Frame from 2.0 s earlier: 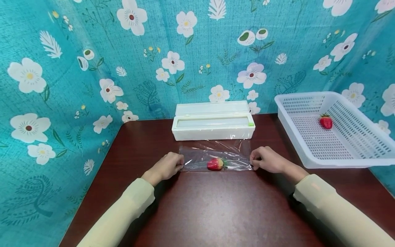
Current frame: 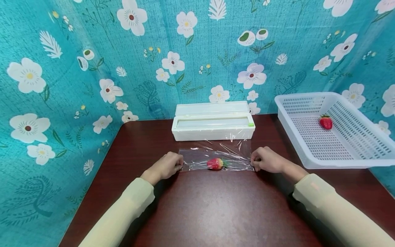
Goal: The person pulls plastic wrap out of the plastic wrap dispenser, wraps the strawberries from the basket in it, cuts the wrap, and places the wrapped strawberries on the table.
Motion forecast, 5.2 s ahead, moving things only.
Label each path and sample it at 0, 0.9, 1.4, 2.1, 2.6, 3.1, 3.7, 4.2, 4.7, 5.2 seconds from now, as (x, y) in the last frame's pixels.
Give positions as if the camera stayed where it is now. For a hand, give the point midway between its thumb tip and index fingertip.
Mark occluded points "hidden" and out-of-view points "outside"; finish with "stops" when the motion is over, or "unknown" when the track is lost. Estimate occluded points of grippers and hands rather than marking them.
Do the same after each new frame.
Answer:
left hand: (184, 167) (186, 163) (200, 172) (206, 176) (206, 175) (199, 174) (195, 175) (192, 170) (188, 174) (187, 176)
right hand: (256, 165) (257, 163) (242, 166) (234, 173) (234, 173) (241, 172) (246, 174) (250, 172) (252, 172) (255, 174)

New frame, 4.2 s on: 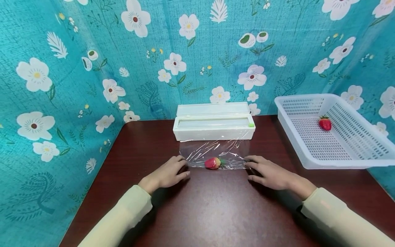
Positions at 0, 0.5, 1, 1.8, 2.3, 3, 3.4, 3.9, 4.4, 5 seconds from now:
red strawberry: (214, 163) (214, 163) (214, 163) (214, 163) (215, 163) (216, 167) (216, 166) (216, 163) (216, 159) (215, 155)
left hand: (193, 169) (189, 173) (188, 175) (186, 173) (183, 171) (184, 171) (184, 170) (184, 166) (184, 161) (184, 155)
right hand: (250, 172) (252, 172) (255, 174) (255, 170) (255, 167) (255, 168) (256, 169) (255, 166) (256, 161) (254, 156)

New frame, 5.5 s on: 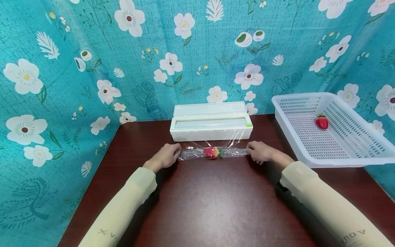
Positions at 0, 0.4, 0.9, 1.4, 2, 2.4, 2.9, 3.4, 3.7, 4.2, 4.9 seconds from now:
clear plastic wrap sheet: (214, 150) (213, 150) (212, 151) (213, 150) (211, 149) (211, 149) (213, 151) (213, 150) (213, 151) (227, 148) (227, 148)
left hand: (183, 152) (189, 158) (205, 164) (206, 164) (199, 160) (196, 162) (195, 163) (195, 164) (193, 165) (194, 158) (211, 139)
right hand: (250, 153) (243, 154) (229, 165) (230, 164) (238, 163) (241, 164) (242, 164) (244, 165) (244, 166) (245, 147) (249, 120)

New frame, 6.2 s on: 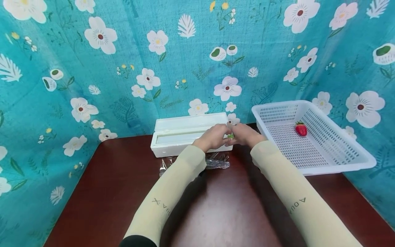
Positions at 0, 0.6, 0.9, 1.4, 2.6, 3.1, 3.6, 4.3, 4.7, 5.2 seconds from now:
green slide cutter: (231, 137) (232, 137) hidden hidden (202, 138) (175, 141) (166, 142) (154, 143) stops
left hand: (234, 139) (234, 139) (235, 137) (234, 137) (205, 138) (180, 140) (164, 141) (159, 143) stops
right hand: (229, 134) (232, 141) (233, 142) (231, 140) (231, 135) stops

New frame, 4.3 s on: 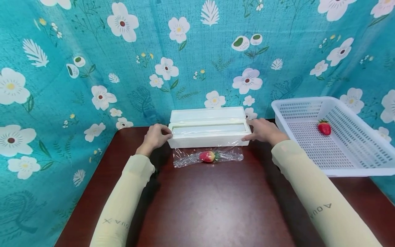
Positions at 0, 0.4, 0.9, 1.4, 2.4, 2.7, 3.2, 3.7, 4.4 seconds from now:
red strawberry: (208, 157) (208, 157) (208, 157) (208, 157) (207, 155) (207, 155) (208, 160) (212, 168) (216, 181)
clear plastic wrap sheet: (209, 155) (209, 155) (209, 155) (209, 155) (207, 154) (207, 154) (208, 156) (212, 161) (216, 173)
left hand: (175, 135) (177, 135) (176, 135) (177, 135) (184, 164) (183, 162) (181, 163) (182, 172) (185, 184)
right hand: (247, 130) (247, 130) (248, 131) (250, 130) (241, 160) (241, 159) (244, 161) (250, 171) (259, 184)

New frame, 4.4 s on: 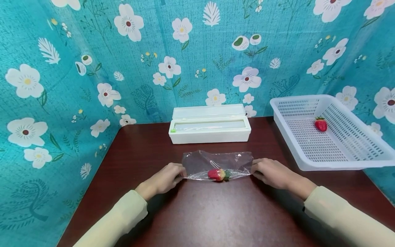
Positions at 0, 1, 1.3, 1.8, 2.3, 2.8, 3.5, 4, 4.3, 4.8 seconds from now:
left hand: (187, 178) (187, 172) (188, 169) (188, 169) (193, 170) (197, 175) (190, 172) (188, 170) (189, 172) (186, 169)
right hand: (258, 177) (259, 173) (258, 171) (257, 170) (256, 165) (250, 175) (257, 175) (258, 173) (259, 174) (256, 170)

